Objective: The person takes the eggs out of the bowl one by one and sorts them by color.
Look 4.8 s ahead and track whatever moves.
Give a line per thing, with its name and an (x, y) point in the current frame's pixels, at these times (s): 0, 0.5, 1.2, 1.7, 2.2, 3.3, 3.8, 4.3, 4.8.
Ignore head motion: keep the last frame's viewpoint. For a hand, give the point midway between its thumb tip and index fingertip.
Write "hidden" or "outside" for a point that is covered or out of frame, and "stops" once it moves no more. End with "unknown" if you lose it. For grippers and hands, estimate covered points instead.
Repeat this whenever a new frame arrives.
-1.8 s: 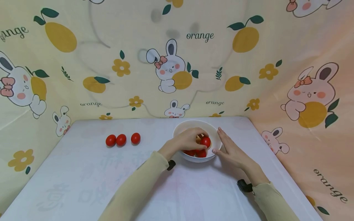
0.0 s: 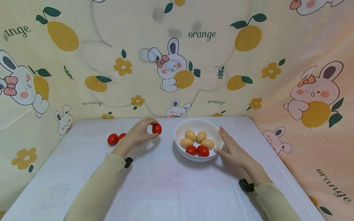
red egg: (157, 129) (148, 135) (146, 137) (146, 137) (146, 137) hidden (146, 138) stops
left hand: (162, 130) (154, 135) (151, 138) (151, 137) (153, 136) (177, 131) (195, 135) (205, 145) (209, 148)

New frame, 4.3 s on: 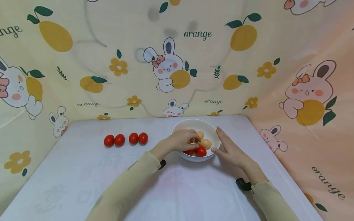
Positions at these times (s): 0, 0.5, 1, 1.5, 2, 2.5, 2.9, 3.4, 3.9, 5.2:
red egg: (201, 151) (202, 151) (201, 150) (199, 148) (199, 147) (200, 144) (196, 137) (183, 131) (169, 130) (153, 138)
left hand: (203, 145) (206, 148) (206, 148) (205, 147) (205, 147) (204, 144) (200, 138) (187, 132) (173, 131) (158, 138)

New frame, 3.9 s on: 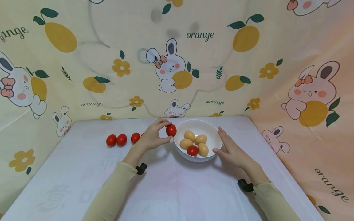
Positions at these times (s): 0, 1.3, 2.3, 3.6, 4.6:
red egg: (171, 130) (155, 138) (154, 138) hidden (155, 137)
left hand: (175, 131) (160, 138) (159, 137) (177, 132) (198, 140)

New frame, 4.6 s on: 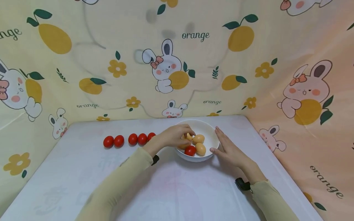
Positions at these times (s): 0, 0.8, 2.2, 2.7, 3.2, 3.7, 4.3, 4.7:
red egg: (190, 150) (191, 150) (193, 148) (194, 143) (192, 135) (184, 128) (169, 124) (163, 129)
left hand: (196, 140) (198, 148) (198, 148) (199, 144) (196, 137) (187, 129) (173, 124) (168, 129)

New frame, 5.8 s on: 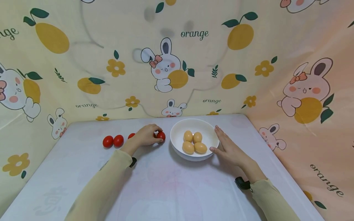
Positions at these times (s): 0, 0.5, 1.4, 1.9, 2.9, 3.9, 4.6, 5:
tan egg: (188, 136) (188, 136) (188, 136) (188, 136) (189, 136) (190, 134) (186, 128) (176, 128)
left hand: (166, 136) (166, 136) (173, 127) (188, 129) (194, 137) (195, 134) (191, 128) (181, 128)

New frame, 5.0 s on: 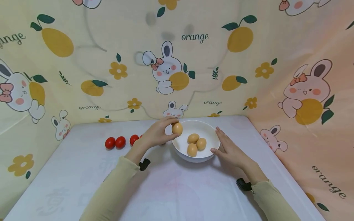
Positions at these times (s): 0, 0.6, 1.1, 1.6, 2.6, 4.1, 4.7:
tan egg: (177, 129) (158, 138) (139, 144) (120, 153) (103, 165) hidden (103, 165)
left hand: (182, 129) (163, 137) (145, 145) (125, 153) (110, 165) (138, 144) (164, 135)

